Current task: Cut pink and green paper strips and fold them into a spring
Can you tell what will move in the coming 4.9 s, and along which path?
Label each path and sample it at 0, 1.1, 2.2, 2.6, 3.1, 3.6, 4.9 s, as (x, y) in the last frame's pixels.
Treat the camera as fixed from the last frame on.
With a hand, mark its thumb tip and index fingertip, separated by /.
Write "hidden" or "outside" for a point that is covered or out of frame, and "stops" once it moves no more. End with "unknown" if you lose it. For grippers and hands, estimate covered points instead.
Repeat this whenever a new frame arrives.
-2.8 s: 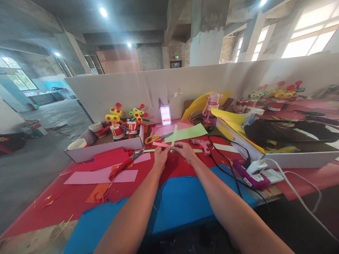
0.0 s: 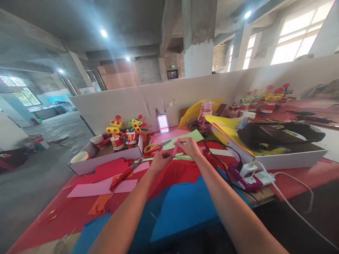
pink and green folded paper strips: (174, 152) (165, 153) (168, 151) (168, 151) (168, 153) (167, 153) (170, 151)
left hand: (175, 157)/(172, 159) (165, 151)/(164, 152) (166, 150)/(166, 152) (169, 152)/(169, 153) stops

